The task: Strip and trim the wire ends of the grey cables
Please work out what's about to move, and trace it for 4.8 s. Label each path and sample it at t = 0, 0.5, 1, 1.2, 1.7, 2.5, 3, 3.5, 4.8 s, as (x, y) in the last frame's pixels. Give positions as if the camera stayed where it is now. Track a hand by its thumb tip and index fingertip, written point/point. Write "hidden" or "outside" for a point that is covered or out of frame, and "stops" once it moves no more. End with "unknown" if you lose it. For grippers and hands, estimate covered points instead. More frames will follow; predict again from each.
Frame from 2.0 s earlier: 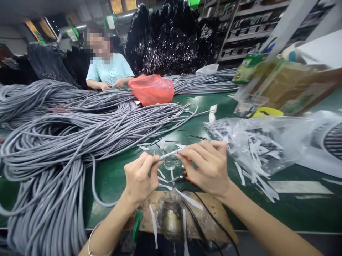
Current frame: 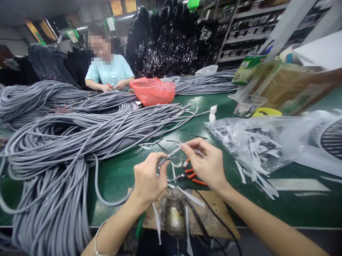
grey cable: (163, 161) (167, 161) (167, 164) (165, 163) (169, 164) (170, 159) (169, 158) (166, 162) (172, 158)
small thin blade: (198, 152) (197, 153) (191, 152) (190, 150) hidden hidden (189, 161) (187, 161) hidden
left hand: (164, 161)/(167, 159) (167, 162)/(175, 160) (165, 163)/(173, 166) (164, 164)/(170, 169) (170, 163)/(167, 168) (168, 164)/(162, 168) (166, 150)/(170, 154) (147, 142)/(150, 146) (171, 160)/(174, 159)
right hand: (182, 144)/(185, 151) (181, 147)/(182, 153) (178, 147)/(177, 151) (176, 147)/(177, 152) (182, 148)/(184, 151) (172, 166)/(165, 146) (173, 157)/(172, 163) (175, 157)/(175, 165) (182, 152)/(182, 158)

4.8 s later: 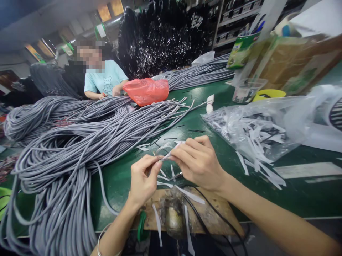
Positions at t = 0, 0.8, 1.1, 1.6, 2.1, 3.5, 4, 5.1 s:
grey cable: (162, 159) (163, 161) (163, 161) (158, 158) (128, 145) (156, 160) (160, 157) (149, 152)
left hand: (162, 161)/(167, 160) (163, 162)/(167, 169) (161, 163)/(169, 162) (158, 160)/(162, 153) (134, 146)/(137, 144) (153, 152)/(154, 159) (165, 159)/(161, 156) (147, 153)/(154, 159)
right hand: (171, 152)/(173, 158) (171, 153)/(175, 159) (171, 154)/(174, 160) (167, 167)/(172, 173) (161, 198)/(172, 198) (166, 149)/(165, 153) (161, 156)/(165, 161) (184, 138)/(183, 143)

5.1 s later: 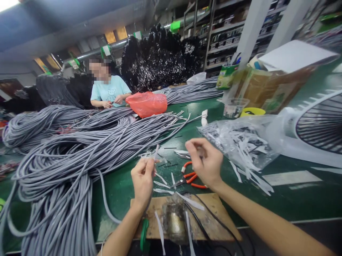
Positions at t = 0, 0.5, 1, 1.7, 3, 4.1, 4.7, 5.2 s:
grey cable: (154, 158) (159, 171) (161, 173) (148, 157) (163, 166) (163, 166) (156, 161) (160, 168)
small thin blade: (201, 152) (176, 179) (178, 182) (188, 151) (183, 167) (187, 162) (189, 167) (190, 152)
left hand: (152, 158)/(158, 165) (151, 153)/(154, 165) (110, 144)/(119, 158) (153, 154)/(157, 162) (163, 165)/(170, 162) (165, 164)/(170, 168) (158, 161)/(164, 166) (164, 166)/(169, 170)
right hand: (185, 145)/(184, 150) (164, 166)/(161, 172) (166, 168)/(161, 173) (178, 147)/(177, 154) (168, 160)/(179, 172) (172, 159)/(171, 162) (177, 165)/(178, 170) (180, 157)/(180, 159)

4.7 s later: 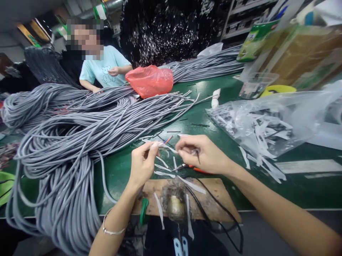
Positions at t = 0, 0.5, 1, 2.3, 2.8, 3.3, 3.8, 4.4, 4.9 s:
grey cable: (157, 146) (160, 153) (158, 149) (160, 144) (160, 147) (149, 153) (161, 153) (163, 154) (162, 148)
black thread snips: (210, 144) (210, 144) (210, 144) hidden (195, 139) (186, 146) (174, 148) (181, 148) (201, 138)
small thin blade: (194, 152) (196, 136) hidden (185, 135) hidden hidden hidden hidden hidden
left hand: (159, 145)/(165, 150) (165, 150)/(171, 155) (159, 140)/(165, 141) (166, 145)/(166, 143) (167, 148)/(166, 140) (154, 147)/(155, 159) (159, 154)/(167, 165) (165, 152)/(169, 163) (165, 147)/(169, 145)
right hand: (181, 150)/(181, 155) (184, 141)/(184, 144) (169, 145)/(165, 143) (188, 139)/(185, 144) (197, 140)/(192, 142) (189, 143)/(181, 142) (170, 148)/(168, 156) (171, 146)/(174, 159) (179, 140)/(180, 146)

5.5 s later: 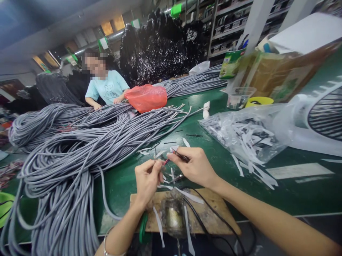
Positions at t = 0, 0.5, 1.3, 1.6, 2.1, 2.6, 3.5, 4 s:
grey cable: (159, 164) (154, 164) (150, 156) (151, 162) (153, 163) (153, 171) (151, 163) (155, 167)
orange-handled scissors: (183, 176) (183, 176) (183, 176) (183, 176) (183, 176) (183, 169) (168, 163) (172, 168)
black thread snips: (180, 155) (179, 154) (177, 154) (176, 153) (191, 145) (186, 142) stops
left hand: (163, 159)/(166, 171) (163, 159)/(161, 156) (154, 154)/(158, 158) (152, 153)/(156, 152) (156, 153)/(152, 158) (163, 161)/(157, 160) (157, 160)/(154, 164) (160, 167)/(159, 168)
right hand: (166, 152)/(184, 165) (166, 156)/(167, 162) (165, 159)/(166, 163) (166, 159)/(166, 163) (188, 151)/(188, 146) (195, 169)/(191, 169) (165, 162)/(177, 162) (170, 163)/(174, 165)

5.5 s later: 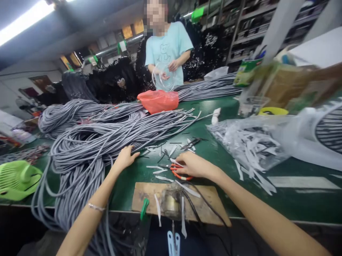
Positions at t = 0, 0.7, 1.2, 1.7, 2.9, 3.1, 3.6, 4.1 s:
grey cable: hidden hidden (159, 142) (172, 153) (165, 149) (166, 150) (164, 148) (163, 148)
small thin blade: hidden (169, 151) (184, 140) (187, 144) (182, 158) stops
right hand: (178, 168)/(180, 169) (172, 154)/(167, 155) (176, 139)/(174, 141) (174, 141)/(176, 149) (170, 151)/(175, 163) (170, 152)/(177, 164) (162, 167)/(167, 177) (171, 150)/(172, 157)

